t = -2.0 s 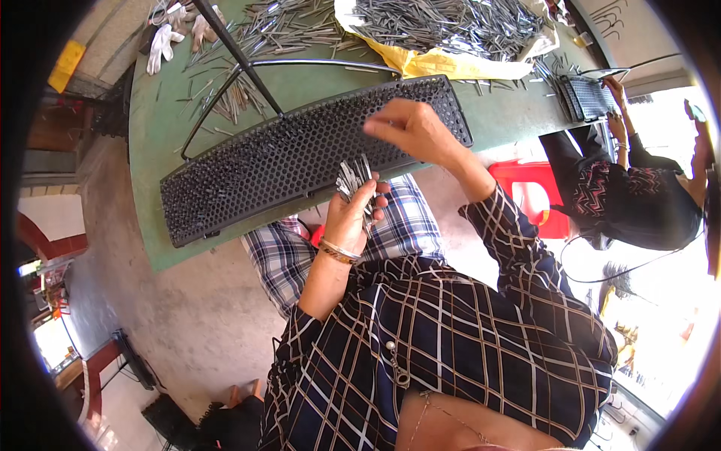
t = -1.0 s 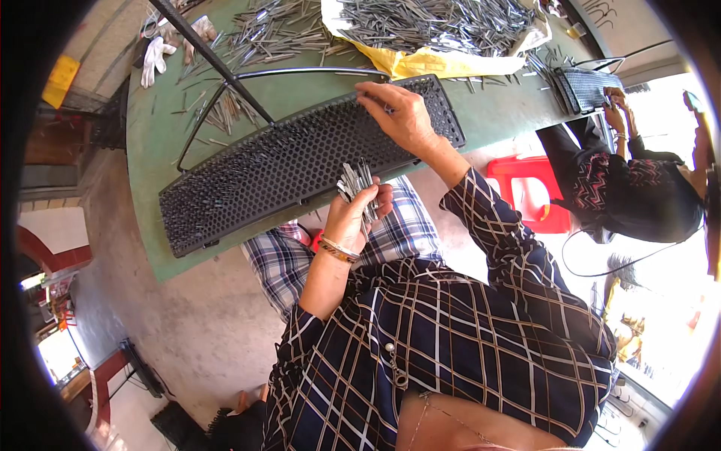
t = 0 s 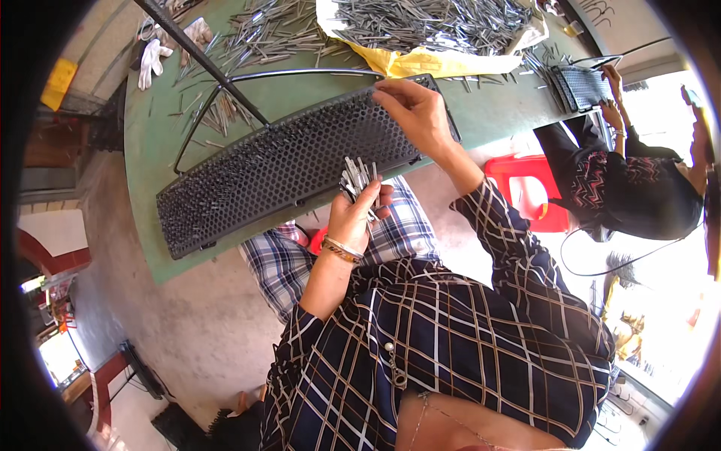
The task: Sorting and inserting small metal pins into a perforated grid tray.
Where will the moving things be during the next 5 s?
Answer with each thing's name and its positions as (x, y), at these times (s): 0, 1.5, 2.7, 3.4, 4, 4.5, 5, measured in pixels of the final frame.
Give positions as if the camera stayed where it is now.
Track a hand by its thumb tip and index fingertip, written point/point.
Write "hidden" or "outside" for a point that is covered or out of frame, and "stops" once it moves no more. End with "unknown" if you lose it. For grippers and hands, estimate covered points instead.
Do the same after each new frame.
small metal pin: hidden hidden (381, 183) (380, 91) hidden hidden hidden
right hand: (378, 97)/(378, 85) (388, 120)/(385, 116) (375, 164)/(376, 159) (387, 91)/(383, 85) (384, 103)/(382, 93) (386, 107)/(382, 97) (379, 158)/(376, 155)

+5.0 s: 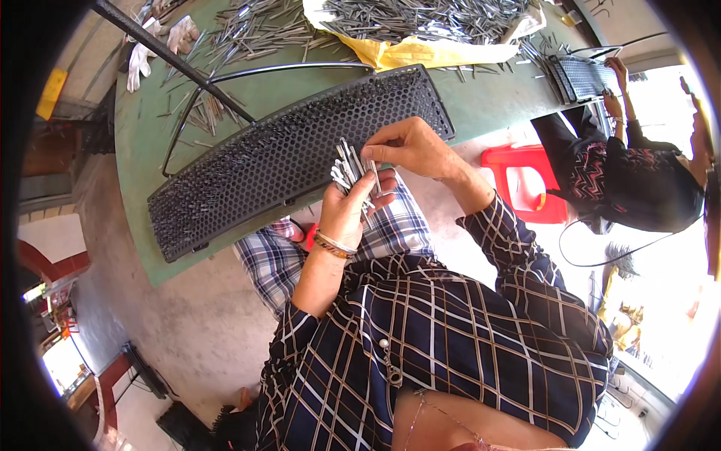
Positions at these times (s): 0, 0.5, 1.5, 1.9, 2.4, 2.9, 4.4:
bundle of metal pins: (349, 169) (352, 169) (363, 175) (363, 175) (355, 168) (363, 173) (361, 167)
pinch of metal pins: (374, 174) (384, 143) (380, 88) hidden hidden hidden hidden
pinch of metal pins: hidden hidden hidden hidden (388, 153) (399, 76) hidden
left hand: (373, 173)/(378, 163) (373, 170)/(379, 163) (381, 178)/(388, 176) (379, 174)/(387, 171) (376, 171)/(383, 163) (383, 177)/(391, 172) (380, 173)/(386, 164)
right hand: (369, 154)/(367, 150) (388, 120)/(385, 117) (390, 93)/(387, 85) (391, 93)/(392, 85) (392, 132)/(389, 131) (406, 78)/(404, 70) (397, 106)/(396, 98)

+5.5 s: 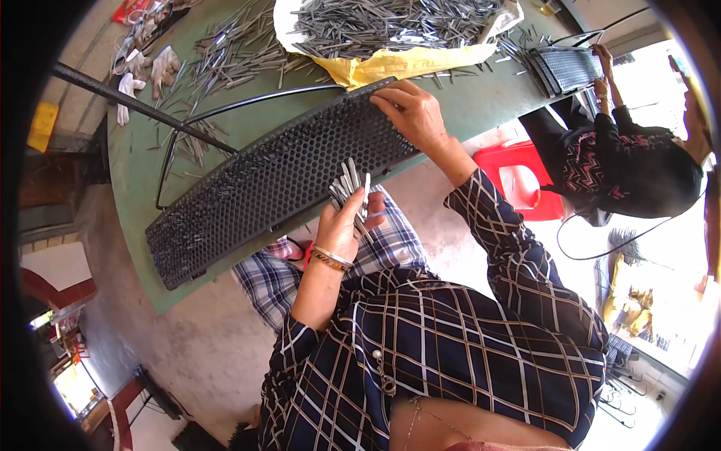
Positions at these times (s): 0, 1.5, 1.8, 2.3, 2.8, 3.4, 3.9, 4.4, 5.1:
bundle of metal pins: (349, 189) (356, 190) (355, 188) (350, 184) (356, 183) (359, 188) (363, 189) (364, 185) (370, 185)
pinch of metal pins: hidden hidden hidden (371, 192) (379, 173) (402, 83) (401, 82) (408, 94) (399, 101)
left hand: (362, 189)/(369, 186) (367, 190)/(376, 188) (367, 189)/(376, 184) (367, 183)/(375, 177) (377, 187)/(382, 179) (376, 193)/(382, 186) (378, 196)/(383, 188) (380, 193)/(387, 187) (385, 193)/(390, 189)
right hand: (379, 102)/(379, 95) (396, 100)/(391, 92) (398, 106)/(398, 97) (370, 172)/(370, 170) (380, 155)/(377, 158) (407, 81)/(407, 73) (406, 83)/(408, 76) (417, 89)/(418, 83) (406, 102)/(408, 94)

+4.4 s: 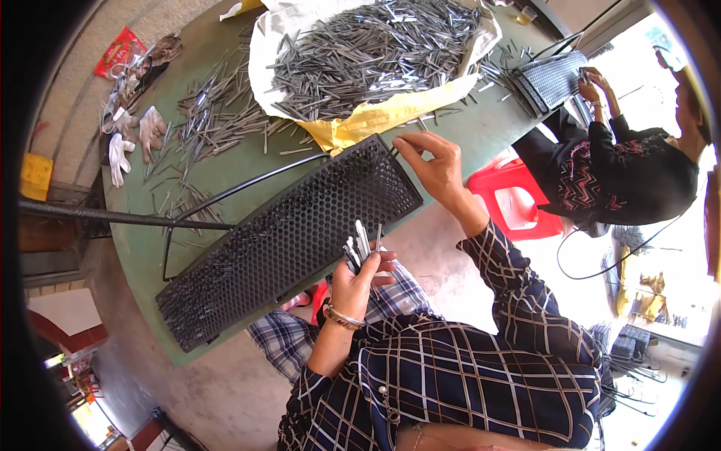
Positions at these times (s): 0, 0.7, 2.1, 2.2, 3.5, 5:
bundle of metal pins: (359, 248) (366, 247) (298, 289) (296, 290) (297, 292) (305, 292)
pinch of metal pins: hidden hidden (311, 269) (309, 268) (250, 227) (251, 237)
left hand: (376, 255)/(382, 246) (381, 255)/(386, 248) (305, 284)/(321, 273) (304, 285)/(319, 273) (305, 291)/(318, 283) (312, 290)/(328, 284)
right hand: (401, 146)/(402, 139) (392, 160)/(393, 151) (308, 265)/(311, 264) (305, 264)/(309, 262) (255, 234)/(254, 220) (259, 241)/(254, 230)

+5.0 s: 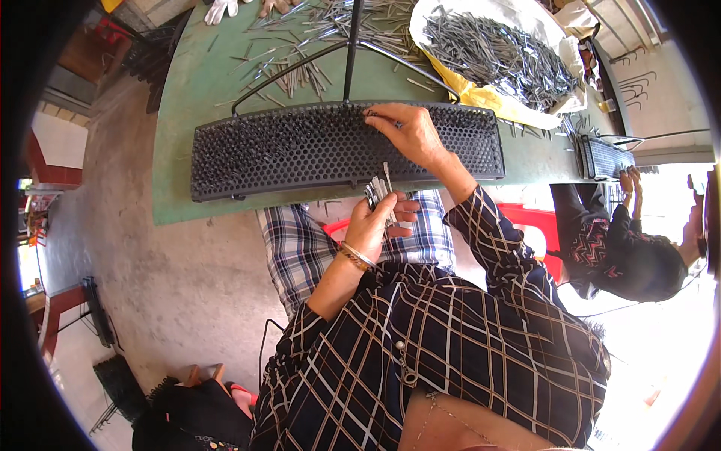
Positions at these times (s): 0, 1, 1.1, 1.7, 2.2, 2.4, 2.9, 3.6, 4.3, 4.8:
small metal pin: hidden hidden hidden hidden hidden hidden hidden hidden (403, 130) (375, 118)
right hand: (374, 123)/(373, 113) (371, 122)/(370, 102) (370, 123)/(368, 105) (375, 124)/(370, 111) (371, 126)/(361, 114) (367, 128)/(356, 115) (378, 122)/(372, 108) (376, 127)/(367, 113) (402, 128)/(401, 120) (383, 124)/(385, 108)

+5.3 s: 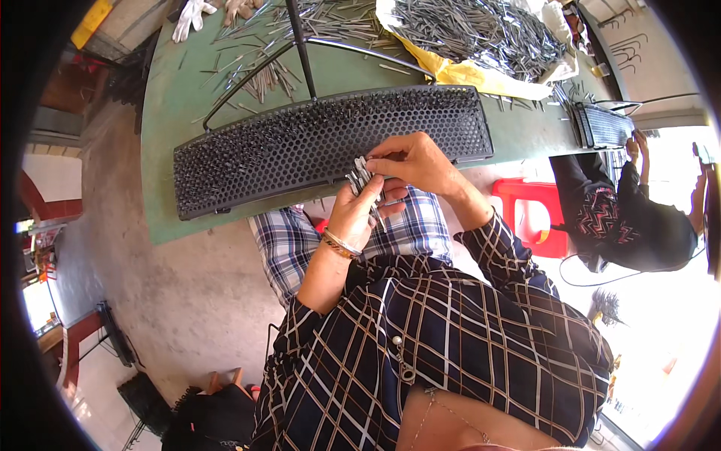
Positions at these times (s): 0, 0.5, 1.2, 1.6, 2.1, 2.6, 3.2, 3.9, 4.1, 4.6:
bundle of metal pins: (363, 179) (366, 180) (365, 181) (360, 178) (368, 180) (378, 209) (361, 217) (371, 182) stops
small metal pin: hidden hidden hidden (367, 165) (383, 113) (383, 98) (383, 98) (381, 99) (379, 104) hidden
left hand: (376, 176)/(389, 170) (379, 172)/(393, 172) (375, 179)/(389, 180) (373, 173)/(388, 171) (381, 173)/(396, 172) (395, 223)/(404, 210) (374, 218)/(387, 211) (387, 182)/(399, 180) stops
right hand: (372, 166)/(373, 157) (373, 101)/(372, 90) (368, 117)/(369, 106) (375, 147)/(378, 138) (393, 105)/(393, 100) (389, 104)/(390, 93) (392, 99)/(389, 92) (390, 103)/(389, 95) (388, 108)/(386, 100) (385, 115)/(380, 97)

